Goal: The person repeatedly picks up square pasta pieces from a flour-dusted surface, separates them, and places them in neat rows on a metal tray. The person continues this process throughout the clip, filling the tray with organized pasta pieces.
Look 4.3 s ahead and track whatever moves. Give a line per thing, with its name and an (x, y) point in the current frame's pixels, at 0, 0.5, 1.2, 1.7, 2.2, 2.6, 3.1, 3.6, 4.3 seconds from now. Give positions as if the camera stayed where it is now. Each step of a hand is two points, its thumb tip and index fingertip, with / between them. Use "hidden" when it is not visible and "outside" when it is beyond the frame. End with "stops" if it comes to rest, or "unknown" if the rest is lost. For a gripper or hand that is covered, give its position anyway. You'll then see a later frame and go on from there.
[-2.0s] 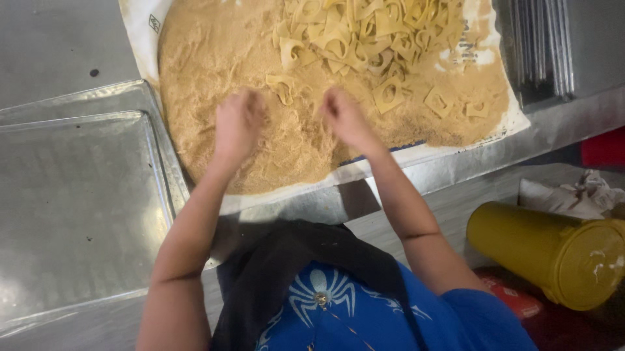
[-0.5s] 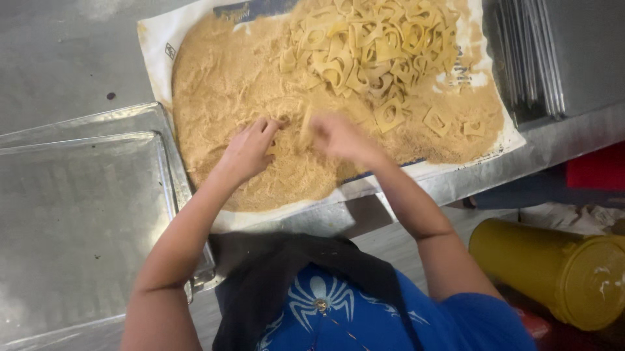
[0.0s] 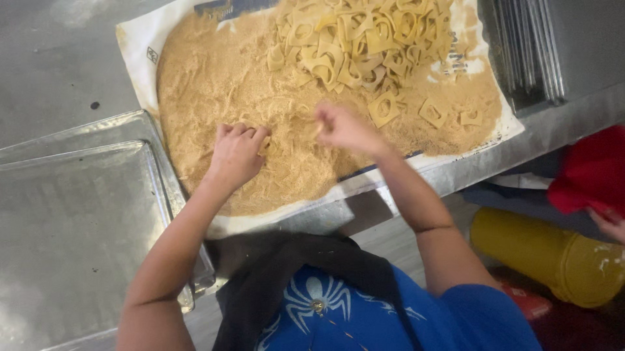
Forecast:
bunch of square pasta pieces: hidden (330, 17) (300, 79) (268, 140) (268, 139) (276, 141) (273, 154) (274, 147) hidden
left hand: (260, 157)/(265, 134) (315, 27)/outside (280, 102)/(282, 83) (241, 169)/(250, 148) (249, 156)/(241, 133) (255, 150)/(247, 125) (254, 159)/(262, 137) (224, 130)/(224, 111) (266, 156)/(267, 130)
right hand: (316, 135)/(316, 127) (342, 28)/outside (307, 98)/(313, 75) (293, 151)/(290, 141) (318, 159)/(318, 151) (307, 153)/(306, 141) (276, 156)/(276, 145) (323, 113)/(333, 104) (299, 133)/(308, 113)

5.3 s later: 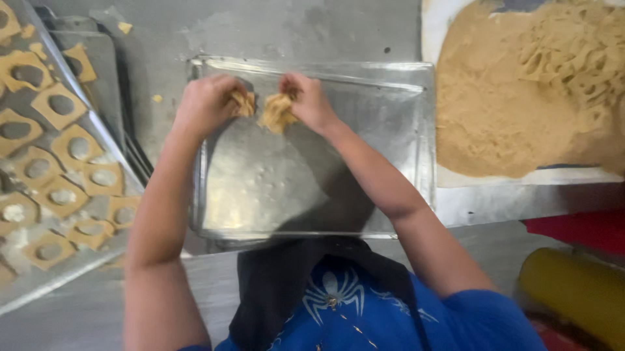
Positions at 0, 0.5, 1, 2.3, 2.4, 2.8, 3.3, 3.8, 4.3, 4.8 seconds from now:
square pasta piece with hole: (244, 102) (233, 75) (233, 75) (233, 75) (233, 75) (233, 75) hidden hidden hidden hidden
square pasta piece with hole: (277, 111) (267, 76) (267, 76) (267, 76) (267, 76) (267, 76) hidden hidden hidden hidden
square pasta piece with hole: hidden (274, 119) (267, 105) (267, 105) (267, 105) (267, 105) hidden hidden hidden hidden
square pasta piece with hole: hidden hidden (249, 150) (230, 137) (230, 137) (230, 137) hidden hidden hidden hidden
square pasta piece with hole: hidden hidden (285, 157) (266, 144) (266, 143) hidden hidden hidden hidden hidden
left hand: (242, 101)/(243, 94) (245, 132)/(248, 127) (252, 168)/(252, 156) (227, 183)/(225, 171) (224, 185)/(220, 174) (263, 146)/(262, 139) (415, 43)/(425, 13) (460, 4)/outside (447, 22)/outside (449, 16)/outside
right hand: (278, 102)/(279, 90) (299, 132)/(288, 118) (293, 166)/(295, 156) (257, 182)/(257, 170) (259, 189)/(257, 175) (332, 129)/(335, 117) (445, 75)/(443, 70) (449, 59)/(450, 58) (454, 42)/(458, 37) (444, 78)/(448, 69)

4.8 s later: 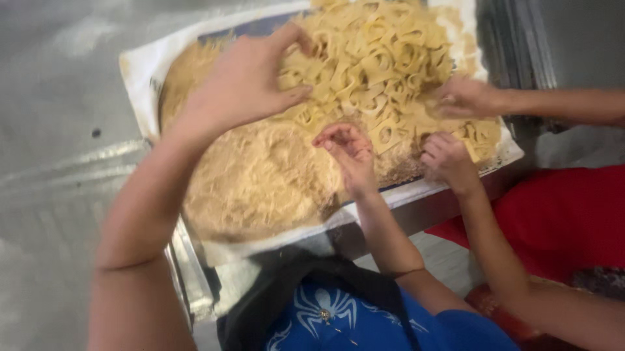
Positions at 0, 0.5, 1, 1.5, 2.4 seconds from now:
bunch of square pasta pieces: (305, 109) (237, 137) (255, 146) (224, 163) (241, 152)
left hand: (300, 94)/(295, 53) (226, 170)/(218, 139) (237, 147)/(230, 134) (245, 209)/(243, 199) (227, 181)/(217, 160)
right hand: (326, 143)/(327, 134) (253, 154)/(245, 134) (276, 154)/(282, 150) (262, 155)/(255, 148) (262, 152)/(254, 144)

